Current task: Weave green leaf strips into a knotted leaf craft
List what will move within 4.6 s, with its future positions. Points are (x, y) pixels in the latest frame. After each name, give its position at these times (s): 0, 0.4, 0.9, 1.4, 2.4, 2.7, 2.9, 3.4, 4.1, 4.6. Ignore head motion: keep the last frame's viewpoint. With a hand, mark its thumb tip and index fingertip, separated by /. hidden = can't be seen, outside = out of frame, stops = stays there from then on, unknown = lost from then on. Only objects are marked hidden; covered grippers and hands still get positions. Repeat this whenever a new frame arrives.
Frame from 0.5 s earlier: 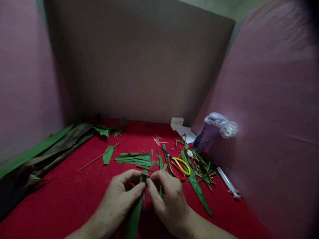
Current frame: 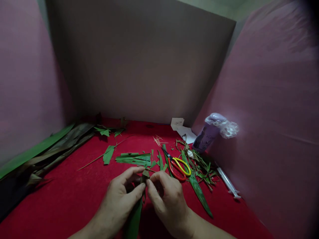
left hand: (148, 184)/(148, 173) (147, 181)/(147, 171) (146, 175)/(147, 178) (147, 179)/(144, 179) (142, 172)/(139, 174) (142, 169)/(137, 172) (144, 170)/(139, 173) (149, 183)/(145, 174) (149, 181)/(144, 172) (147, 182)/(143, 171)
right hand: (150, 183)/(150, 188) (149, 186)/(153, 194) (149, 186)/(152, 191) (144, 185)/(151, 194) (146, 194)/(151, 199) (146, 190)/(149, 194) (146, 187)/(149, 196) (149, 183)/(153, 192) (148, 187)/(155, 199) (150, 186)/(155, 196)

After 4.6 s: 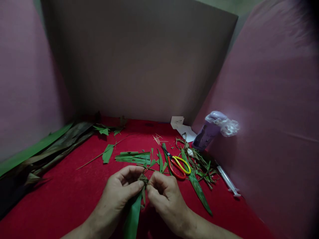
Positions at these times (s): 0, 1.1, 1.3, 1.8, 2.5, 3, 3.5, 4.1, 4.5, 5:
knotted green leaf craft: (137, 202) (137, 200) (135, 200) (138, 200) (139, 200) (140, 197) (139, 199) (139, 200) (137, 202) (139, 188)
left hand: (146, 181)/(142, 170) (146, 174)/(144, 178) (145, 174)/(144, 179) (147, 174)/(145, 176) (147, 176)/(146, 183) (150, 179)/(148, 180) (150, 180)/(148, 178) (148, 178)/(148, 179) (147, 182)/(145, 178) (136, 184)/(146, 178)
right hand: (150, 185)/(154, 195) (151, 188)/(157, 198) (151, 189)/(157, 198) (147, 185)/(149, 194) (149, 187)/(153, 197) (151, 183)/(153, 192) (151, 185)/(155, 194) (149, 187)/(154, 196) (153, 182)/(156, 192) (157, 192)/(148, 192)

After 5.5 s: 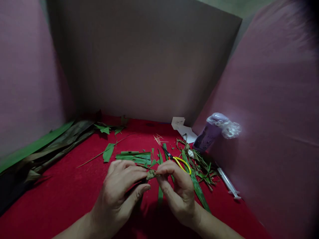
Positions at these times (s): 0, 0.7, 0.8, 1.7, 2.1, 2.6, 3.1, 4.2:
knotted green leaf craft: (143, 184) (141, 209) (141, 208) (141, 207) (141, 207) (142, 208) (141, 207) (146, 197)
left hand: (144, 184)/(150, 177) (152, 191)/(157, 182) (152, 190)/(158, 184) (152, 184)/(156, 182) (152, 184)/(155, 181) (153, 185)/(156, 182) (153, 184)/(154, 181) (146, 177)/(145, 170)
right hand: (161, 177)/(159, 178) (157, 179)/(158, 176) (157, 179)/(157, 177) (156, 176)/(157, 175) (155, 176)/(156, 175) (156, 177)/(157, 176) (154, 176)/(157, 177) (152, 179)/(151, 187)

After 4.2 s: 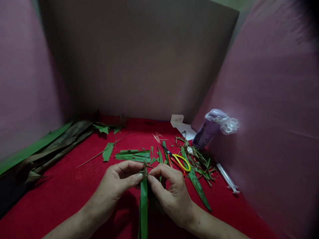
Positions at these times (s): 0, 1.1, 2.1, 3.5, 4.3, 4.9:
knotted green leaf craft: (145, 194) (148, 188) (153, 195) (155, 190) (147, 187) (139, 187)
left hand: (144, 175)/(143, 168) (145, 178)/(144, 168) (141, 177)/(145, 182) (138, 173)/(146, 164) (142, 170)/(146, 166) (144, 170)/(150, 173)
right hand: (150, 176)/(150, 184) (150, 178)/(147, 180) (153, 178)/(151, 178) (152, 175)/(154, 175) (159, 179)/(156, 175) (154, 174)/(152, 178)

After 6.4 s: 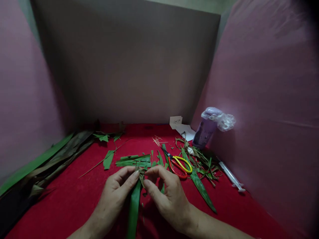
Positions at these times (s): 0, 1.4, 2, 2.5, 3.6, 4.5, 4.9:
knotted green leaf craft: (136, 195) (140, 199) (138, 200) (135, 202) (131, 203) (130, 206) (128, 204)
left hand: (143, 174)/(144, 171) (147, 181)/(147, 175) (147, 184)/(147, 181) (144, 180)/(140, 181) (144, 182)/(140, 185) (147, 183)/(141, 186) (145, 182)/(139, 185)
right hand: (148, 182)/(147, 181) (151, 181)/(147, 186) (151, 181)/(147, 184) (153, 178)/(148, 177) (151, 177)/(150, 182) (153, 186)/(155, 182) (156, 182)/(158, 178)

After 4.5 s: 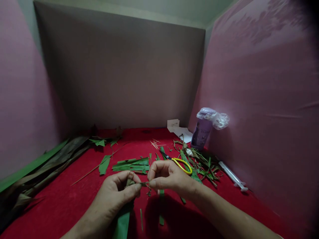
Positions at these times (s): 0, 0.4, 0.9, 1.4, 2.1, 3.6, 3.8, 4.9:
knotted green leaf craft: (126, 208) (124, 207) (126, 208) (131, 211) (134, 211) (136, 212) (132, 211) (131, 208)
left hand: (144, 183)/(138, 187) (142, 182)/(136, 187) (139, 180)/(135, 184) (141, 187)/(140, 192) (142, 185)/(140, 189) (142, 188)/(141, 192) (139, 185)/(138, 189) (133, 182)/(135, 185)
right hand: (150, 185)/(153, 182) (154, 181)/(156, 178) (157, 172)/(158, 171) (148, 187)/(144, 185) (152, 183)/(149, 186) (149, 187)/(148, 189) (151, 181)/(150, 184) (162, 167)/(158, 169)

